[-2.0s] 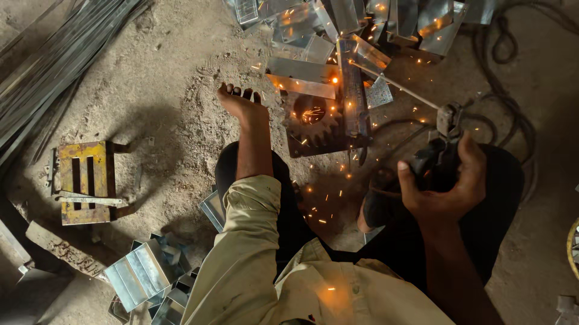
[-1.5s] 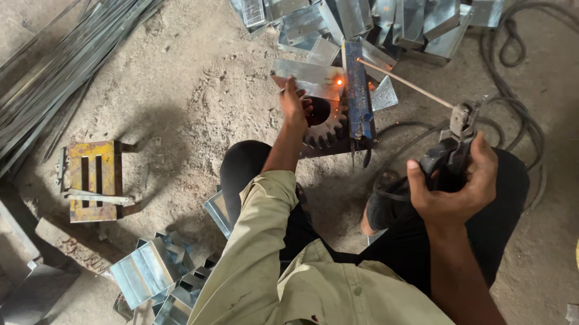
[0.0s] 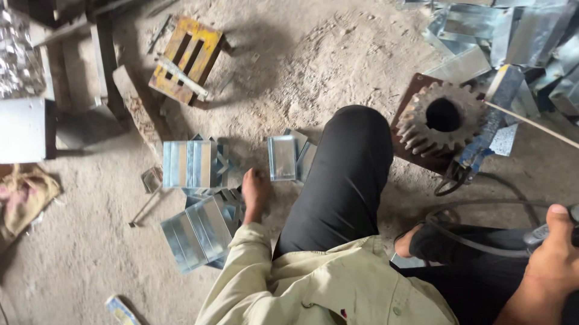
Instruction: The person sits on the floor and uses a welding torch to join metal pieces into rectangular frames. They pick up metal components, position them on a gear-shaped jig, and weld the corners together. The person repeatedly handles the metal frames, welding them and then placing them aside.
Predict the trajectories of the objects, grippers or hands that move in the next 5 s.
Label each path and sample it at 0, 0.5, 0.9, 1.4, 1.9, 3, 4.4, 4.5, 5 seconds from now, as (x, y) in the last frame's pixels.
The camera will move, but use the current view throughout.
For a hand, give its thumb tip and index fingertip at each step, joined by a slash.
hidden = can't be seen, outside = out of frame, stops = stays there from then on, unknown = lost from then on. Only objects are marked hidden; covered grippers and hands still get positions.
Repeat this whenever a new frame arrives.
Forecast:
welding electrode holder with rod: (554, 230) outside outside outside outside outside outside stops
rectangular galvanized metal frame: (283, 158) (282, 155) (286, 158) (403, 29) (460, 87) (470, 87) (470, 87) (470, 87) (453, 76)
left hand: (262, 175)/(259, 171) (300, 173)/(291, 161) (296, 166)/(297, 158) (387, 70)/(379, 27) (446, 103)/(475, 69) (433, 30)/(430, 30) (434, 32)/(433, 29) (454, 42)/(450, 34) (457, 83)/(446, 71)
right hand: (557, 215)/(554, 221) outside outside outside (551, 216)/outside (532, 212)/outside (544, 208)/outside (545, 208)/outside (545, 212)/outside

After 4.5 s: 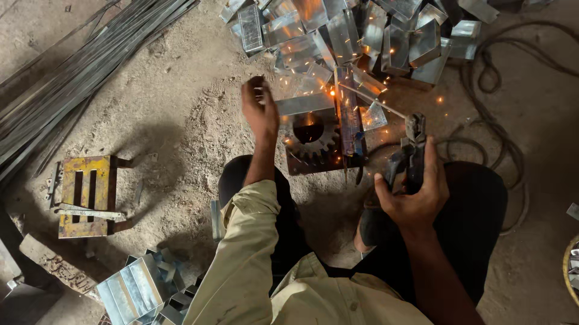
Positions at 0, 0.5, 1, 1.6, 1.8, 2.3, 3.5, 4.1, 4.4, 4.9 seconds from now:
welding electrode holder with rod: (413, 155) (417, 156) (395, 162) (391, 163) (395, 160) (392, 160) (402, 160) (413, 156) (406, 157) (401, 161)
rectangular galvanized metal frame: (302, 106) (294, 102) (291, 100) (294, 101) (295, 102) (296, 101) (296, 104) (301, 104) (297, 112) (304, 111)
left hand: (268, 85)/(264, 79) (301, 104)/(289, 100) (290, 99)/(287, 101) (283, 98)/(281, 105) (276, 99)/(274, 106) (270, 100)/(271, 107) (290, 100)/(293, 101) (304, 112)/(311, 106) (305, 103)/(311, 96) (284, 83)/(282, 72)
right hand: (379, 173)/(431, 138) (383, 176)/(434, 140) (370, 185)/(412, 144) (367, 184)/(407, 143) (370, 184)/(411, 143) (368, 183)/(408, 143) (373, 181)/(420, 143) (381, 178)/(433, 142) (376, 180)/(424, 141) (372, 181)/(417, 143)

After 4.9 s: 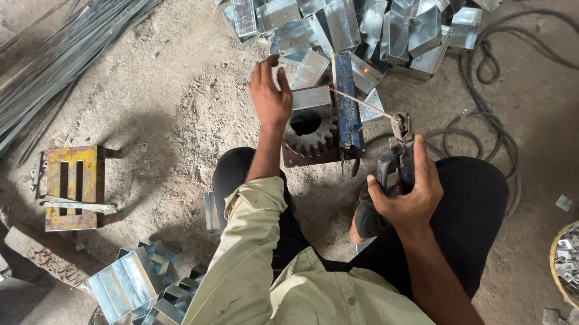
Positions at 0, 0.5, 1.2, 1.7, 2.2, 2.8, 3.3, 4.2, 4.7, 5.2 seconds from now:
welding electrode holder with rod: (403, 153) (403, 151) (413, 150) (413, 148) (399, 152) (406, 148) (403, 147) (462, 144) (487, 153) (412, 158)
rectangular galvanized metal frame: (300, 101) (300, 101) (300, 101) (294, 86) (297, 91) (297, 92) (297, 92) (296, 86) hidden hidden
left hand: (280, 70)/(277, 58) (257, 62)/(254, 50) (308, 113)/(296, 83) (296, 86)/(289, 84) (295, 90)/(286, 94) (269, 91)/(264, 96) (270, 92)/(264, 95) (285, 84)/(286, 85) (305, 10)/outside (227, 237)/(204, 232)
right hand: (372, 174)/(421, 135) (375, 174)/(422, 133) (381, 171)/(434, 133) (381, 171)/(433, 133) (373, 174)/(418, 135) (376, 172)/(424, 131) (373, 173)/(421, 130) (403, 155)/(488, 142) (426, 157)/(523, 152) (375, 170)/(438, 147)

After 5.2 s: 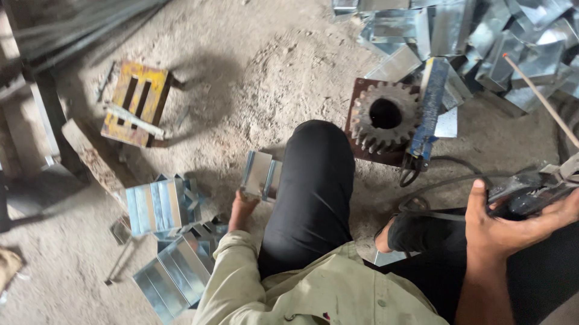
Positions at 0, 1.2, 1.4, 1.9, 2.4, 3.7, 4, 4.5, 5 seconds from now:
welding electrode holder with rod: (534, 188) (460, 167) (460, 168) (465, 166) (488, 181) (488, 181) (486, 178) (490, 177) (510, 185)
rectangular galvanized metal frame: (273, 181) (273, 176) (274, 174) (265, 141) (379, 90) (388, 85) stops
left hand: (260, 194)/(240, 182) (284, 188)/(281, 180) (284, 190)/(284, 177) (262, 149)/(265, 145) (371, 108)/(375, 74) (347, 45)/(347, 40) (345, 45)/(343, 38) (345, 45)/(343, 38) (389, 77)/(379, 48)
right hand: (474, 186)/outside (412, 173)/(491, 159) (419, 170)/(491, 158) (418, 173)/(495, 161) (438, 182)/(517, 171) (443, 184)/(519, 168) (444, 185)/(516, 165) (445, 186)/(514, 165) (455, 186)/(538, 176)

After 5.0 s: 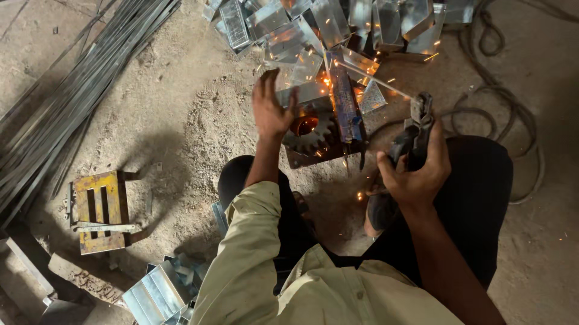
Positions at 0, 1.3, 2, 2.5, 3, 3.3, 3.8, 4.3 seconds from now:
welding electrode holder with rod: (419, 131) (396, 143) (386, 147) (386, 145) (385, 143) (386, 142) (401, 141) (407, 141)
rectangular galvanized metal frame: (299, 95) (293, 84) (289, 86) (290, 85) (291, 83) (294, 83) (291, 85) (285, 91)
left hand: (294, 88)/(275, 69) (288, 85)/(288, 88) (285, 85)/(286, 91) (288, 85)/(288, 91) (290, 86)/(289, 92) (290, 86)/(290, 90) (288, 86)/(286, 85) (297, 108)/(295, 100)
right hand: (382, 152)/(434, 114) (370, 160)/(410, 120) (365, 167)/(399, 124) (365, 164)/(398, 122) (365, 163)/(396, 121) (365, 162)/(398, 121) (371, 159)/(413, 121) (375, 160)/(417, 119)

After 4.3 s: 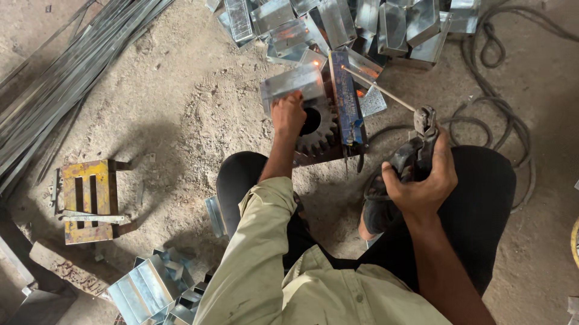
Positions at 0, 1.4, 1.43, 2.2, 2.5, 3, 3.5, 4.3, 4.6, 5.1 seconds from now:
welding electrode holder with rod: (422, 144) (406, 144) (406, 144) (404, 141) (415, 140) (419, 142) (404, 151) (397, 145) stops
rectangular galvanized metal frame: (292, 88) (307, 98) (307, 98) (308, 97) (307, 98) (309, 100) (293, 85) stops
left hand: (303, 106)/(301, 97) (285, 78)/(290, 71) (284, 77)/(289, 71) (281, 77)/(284, 69) (272, 73)/(274, 64) (309, 115)/(297, 94) (291, 87)/(292, 87) (290, 88)/(296, 90) stops
right hand: (388, 162)/(435, 123) (377, 162)/(419, 124) (377, 162)/(420, 124) (378, 160)/(416, 120) (382, 160)/(430, 124) (386, 160)/(435, 123) (378, 167)/(420, 127) (371, 162)/(410, 127) stops

